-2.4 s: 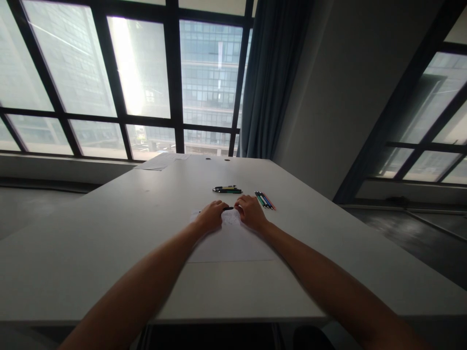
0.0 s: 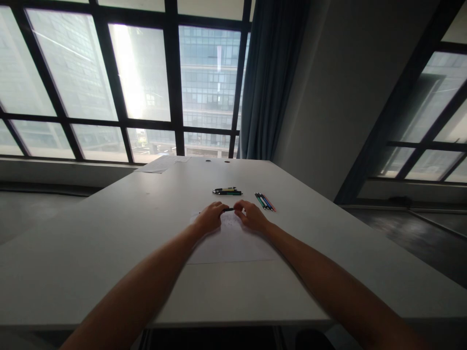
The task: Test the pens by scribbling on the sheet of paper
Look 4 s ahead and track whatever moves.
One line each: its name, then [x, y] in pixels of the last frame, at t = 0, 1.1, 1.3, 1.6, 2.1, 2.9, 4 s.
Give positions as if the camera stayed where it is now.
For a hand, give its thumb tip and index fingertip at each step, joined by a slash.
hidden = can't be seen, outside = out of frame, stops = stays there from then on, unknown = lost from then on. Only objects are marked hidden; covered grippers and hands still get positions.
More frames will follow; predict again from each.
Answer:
black pen: [222, 210] [221, 211] [221, 211] [221, 212] [224, 210] [238, 212] [259, 199]
left hand: [222, 213]/[231, 209] [222, 214]/[232, 210] [222, 214]/[232, 210] [222, 214]/[232, 210] [224, 214]/[233, 210] [220, 213]/[219, 211] [218, 218]/[221, 217]
right hand: [235, 210]/[234, 209] [235, 211]/[234, 210] [235, 212]/[233, 208] [234, 212]/[234, 209] [236, 209]/[236, 213] [231, 216]/[242, 215] [249, 192]/[249, 205]

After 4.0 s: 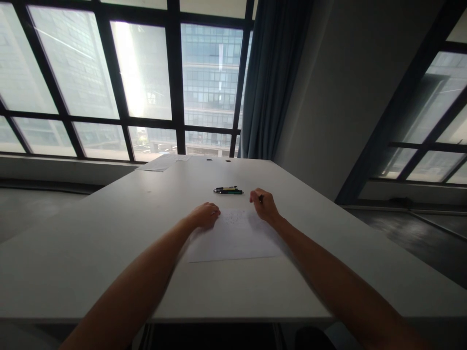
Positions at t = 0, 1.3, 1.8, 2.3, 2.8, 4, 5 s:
black pen: [260, 198] [239, 207] [237, 208] [280, 193] [275, 201] stops
black pen: hidden hidden hidden hidden hidden [233, 190] [223, 198]
left hand: [219, 216]/[222, 215] [232, 220]/[234, 203] [234, 223]/[241, 216] [222, 214]/[225, 213] [221, 215]/[222, 216] [218, 219]/[221, 218] [221, 193]/[221, 196]
right hand: [251, 191]/[250, 204] [240, 205]/[237, 195] [240, 205]/[235, 193] [276, 194]/[278, 188] [279, 205]/[274, 201] [237, 192]/[235, 192] [237, 208]/[234, 204]

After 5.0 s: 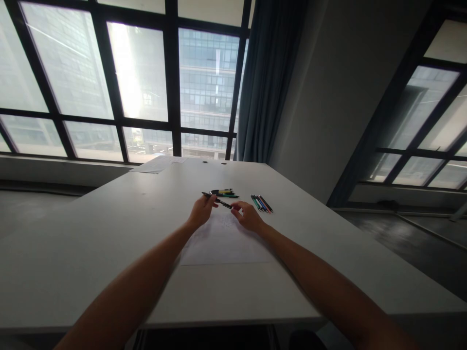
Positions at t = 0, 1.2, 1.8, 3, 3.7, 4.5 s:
black pen: [218, 201] [210, 207] [228, 209] [225, 213] [220, 212] [220, 213]
left hand: [217, 196]/[217, 199] [223, 210]/[225, 208] [222, 212]/[223, 211] [227, 215]/[225, 217] stops
right hand: [232, 211]/[230, 207] [230, 209]/[229, 208] [238, 208]/[236, 207] [230, 212]/[228, 217] [230, 213]/[230, 211] [229, 214]/[229, 212]

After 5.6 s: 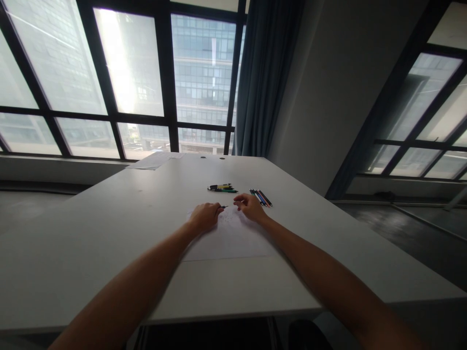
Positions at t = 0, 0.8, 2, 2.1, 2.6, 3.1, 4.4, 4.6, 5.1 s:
left hand: [222, 209]/[219, 212] [224, 210]/[222, 210] [215, 216]/[215, 215] [215, 216]/[215, 215] [219, 209]/[218, 209] [223, 208]/[220, 210] [220, 216]/[218, 215] [221, 216]/[219, 213] [224, 211]/[219, 212]
right hand: [234, 203]/[233, 201] [224, 209]/[226, 207] [243, 202]/[237, 198] [245, 204]/[239, 199] [236, 207]/[232, 204] [229, 209]/[227, 208] [241, 200]/[239, 201] [239, 201]/[237, 201] [229, 208]/[228, 209]

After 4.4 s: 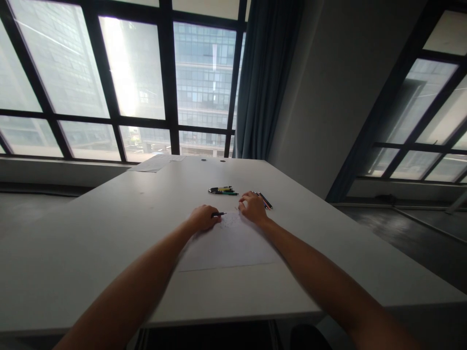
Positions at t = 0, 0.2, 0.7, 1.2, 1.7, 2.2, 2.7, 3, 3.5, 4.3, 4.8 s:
black pen: [213, 214] [213, 214] [215, 212] [206, 204] [206, 203] [206, 202] [206, 203] [207, 204] [212, 206] stops
left hand: [221, 219]/[218, 217] [222, 218]/[220, 216] [224, 213]/[220, 214] [214, 205]/[213, 202] [216, 201]/[214, 205] [215, 201]/[213, 202] [214, 203]/[212, 199] [214, 203]/[214, 201] [211, 211]/[225, 210] [202, 205]/[212, 198] [216, 214]/[222, 212]
right hand: [241, 203]/[240, 204] [239, 203]/[237, 204] [229, 211]/[229, 212] [245, 201]/[244, 202] [241, 204]/[241, 205] [240, 205]/[240, 205] [238, 210]/[239, 212] [239, 210]/[240, 212] [244, 204]/[244, 207] [250, 202]/[249, 203] [239, 210]/[240, 212]

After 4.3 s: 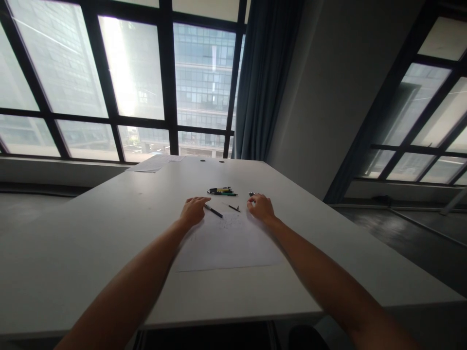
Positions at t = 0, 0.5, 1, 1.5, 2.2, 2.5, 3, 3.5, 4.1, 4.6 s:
black pen: [212, 210] [213, 210] [205, 201] [202, 202] [211, 202] [215, 205] stops
thin ink refill: [234, 208] [234, 208] [237, 198] [235, 200] hidden hidden hidden hidden hidden hidden
left hand: [202, 206]/[211, 199] [215, 215]/[221, 213] [211, 202]/[214, 202] [208, 200]/[210, 200] [214, 202]/[218, 199] [217, 204]/[220, 203] [218, 207]/[220, 206] stops
right hand: [249, 202]/[248, 204] [238, 211]/[239, 213] [244, 199]/[243, 202] [243, 200]/[242, 202] [235, 207]/[235, 204] [236, 208]/[235, 209] [236, 203]/[233, 205] [232, 205]/[230, 207] [236, 207]/[231, 200] [240, 206]/[237, 205]

